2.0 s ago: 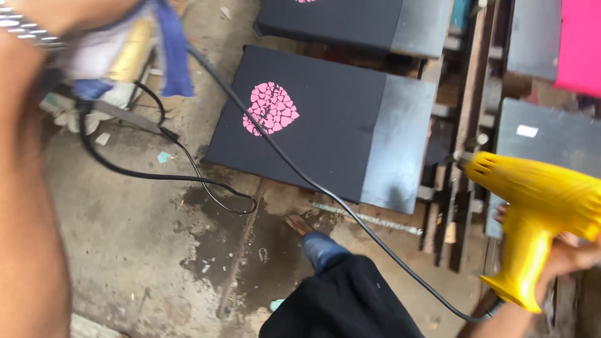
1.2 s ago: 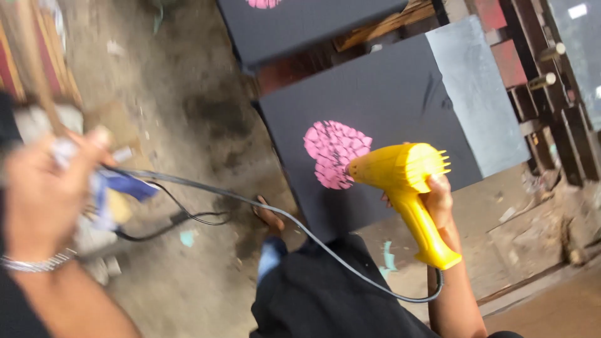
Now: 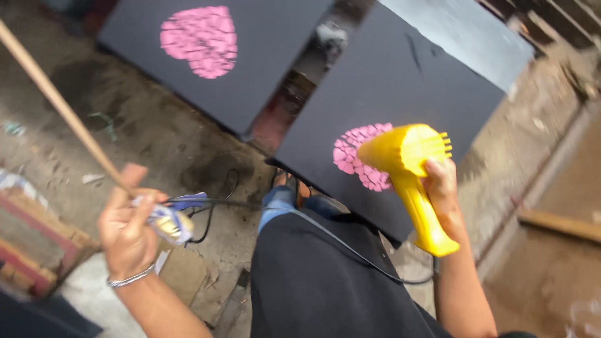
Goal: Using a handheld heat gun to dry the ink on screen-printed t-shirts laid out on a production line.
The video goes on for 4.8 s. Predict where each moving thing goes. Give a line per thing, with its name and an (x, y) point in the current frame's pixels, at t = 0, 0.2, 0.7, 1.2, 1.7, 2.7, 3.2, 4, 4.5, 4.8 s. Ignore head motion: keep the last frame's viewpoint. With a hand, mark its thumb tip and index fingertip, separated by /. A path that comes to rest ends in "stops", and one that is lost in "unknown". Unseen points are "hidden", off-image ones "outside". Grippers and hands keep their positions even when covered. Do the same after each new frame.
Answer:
yellow heat gun: (408, 167) (408, 180) (390, 176) (398, 166) (407, 174) (440, 148) (437, 173) (380, 187) (383, 140) (229, 66)
beige extension cord with taped socket: (117, 178) (98, 146) (99, 120) (101, 102) (95, 101) (104, 72) (128, 65) (134, 69) (66, 61) outside
left hand: (150, 194)/(141, 171) (113, 163)/(107, 139) (91, 113)/(114, 129) (110, 109)/(106, 92) (86, 74)/(82, 51) (134, 72)/(113, 96) (163, 69)/(136, 91) (170, 74)/(144, 96) (120, 78)/(106, 99) (7, 14)/(13, 45)
right hand: (425, 160)/(412, 152) (418, 170)/(403, 159) (406, 173)/(387, 165) (412, 160)/(397, 154) (425, 168)/(407, 160) (459, 141)/(433, 142) (458, 170)/(439, 162) (391, 179)/(384, 162) (413, 138)/(399, 106) (227, 50)/(244, 37)

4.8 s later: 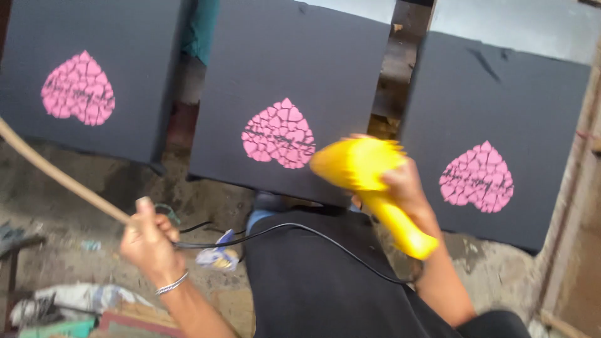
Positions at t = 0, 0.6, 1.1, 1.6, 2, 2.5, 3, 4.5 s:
yellow heat gun: (366, 178) (262, 157) (269, 148) (276, 123) (284, 107) (310, 116) (325, 165) outside
beige extension cord with taped socket: (103, 206) (9, 172) outside outside outside outside outside outside
left hand: (143, 202)/(157, 226) (35, 192)/(53, 201) outside/(14, 176) outside/(13, 170) (15, 165)/(43, 189) (7, 165)/(23, 181) (24, 165)/(21, 175) outside
right hand: (377, 175)/(355, 138) (261, 149)/(259, 140) (267, 138)/(266, 136) (282, 110)/(279, 111) (290, 94)/(288, 92) (313, 105)/(314, 102) (332, 156)/(326, 149) outside/(6, 82)

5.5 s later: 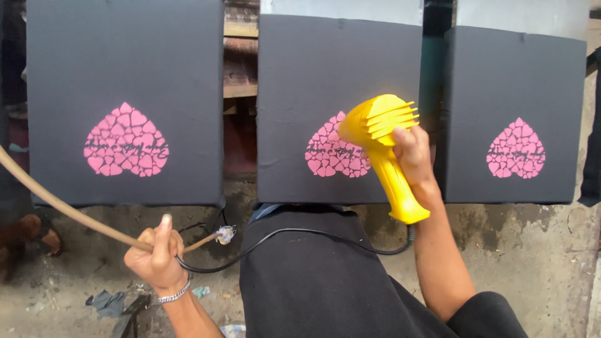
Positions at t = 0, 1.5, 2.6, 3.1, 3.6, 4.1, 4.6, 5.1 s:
yellow heat gun: (380, 137) (411, 165) (366, 186) (408, 142) (365, 132) (129, 157) (72, 152) (61, 179)
beige extension cord with taped socket: (103, 229) (127, 215) (128, 235) (125, 232) (24, 238) outside outside outside
left hand: (168, 217)/(164, 259) (193, 209)/(182, 246) (197, 226)/(186, 265) (208, 230)/(208, 269) (134, 243)/(125, 242) outside outside outside
right hand: (395, 128)/(373, 118) (430, 156)/(405, 145) (371, 177)/(351, 169) (425, 127)/(408, 123) (381, 115)/(348, 115) (125, 151)/(134, 113) (59, 142)/(89, 116) (48, 169)/(74, 144)

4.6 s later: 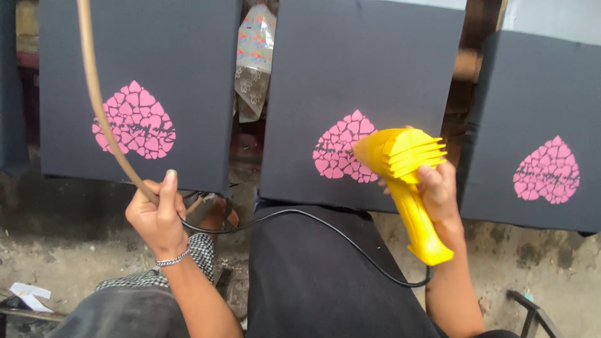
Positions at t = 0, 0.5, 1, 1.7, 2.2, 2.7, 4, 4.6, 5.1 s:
yellow heat gun: (401, 169) (390, 192) (364, 181) (384, 139) (415, 140) (411, 198) (276, 133) (38, 152) (23, 123)
beige extension cord with taped socket: (115, 150) (127, 135) (117, 142) (119, 132) (106, 123) (98, 126) outside outside outside
left hand: (170, 172)/(175, 199) (178, 171)/(176, 204) (172, 179)/(171, 217) (170, 182)/(158, 223) (163, 175)/(153, 217) (156, 173)/(150, 217) outside/(20, 198) outside outside
right hand: (422, 164)/(404, 133) (401, 187)/(383, 158) (376, 178)/(358, 157) (399, 134)/(374, 125) (435, 131)/(407, 121) (424, 194)/(406, 166) (299, 114)/(283, 90) (14, 141)/(56, 104) (1, 111)/(50, 64)

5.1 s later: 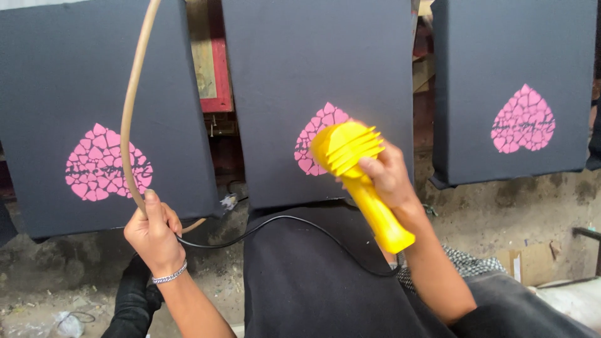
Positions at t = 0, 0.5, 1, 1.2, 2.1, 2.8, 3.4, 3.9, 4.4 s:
yellow heat gun: (352, 163) (369, 143) (381, 125) (385, 153) (392, 117) (334, 172) (417, 146) (330, 140) (96, 176)
beige extension cord with taped socket: (125, 141) (118, 144) (116, 144) (128, 141) (115, 145) (107, 169) (89, 189) outside outside
left hand: (146, 192)/(168, 227) (147, 198)/(164, 237) (147, 202)/(168, 237) (155, 197)/(172, 234) (145, 203)/(164, 242) (137, 217)/(160, 253) (121, 229)/(148, 262) outside/(39, 308) outside
right hand: (361, 158)/(347, 126) (375, 133)/(357, 128) (394, 114)/(373, 104) (398, 145)/(375, 137) (408, 106)/(384, 94) (337, 162)/(318, 153) (445, 139)/(407, 125) (345, 127)/(322, 104) (86, 167)/(93, 136)

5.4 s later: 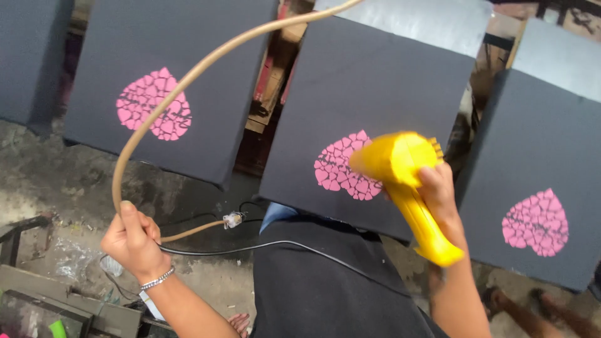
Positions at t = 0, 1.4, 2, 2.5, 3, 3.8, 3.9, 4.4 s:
yellow heat gun: (401, 174) (363, 212) (395, 193) (415, 185) (423, 185) (420, 167) (411, 185) (404, 170)
beige extension cord with taped socket: (155, 115) (146, 71) (148, 68) (166, 58) (157, 54) (150, 64) (149, 65) (157, 61)
left hand: (126, 203)/(151, 230) (113, 135)/(127, 167) (110, 137)/(123, 169) (117, 134)/(130, 166) (113, 137)/(129, 170) (108, 143)/(125, 174) (107, 147)/(123, 176) (116, 137)/(130, 170)
right hand: (417, 167)/(393, 153) (376, 208)/(370, 182) (415, 191)/(401, 170) (435, 184)/(421, 163) (443, 183)/(427, 167) (434, 162)/(421, 155) (427, 182)/(407, 173) (425, 165)/(402, 153)

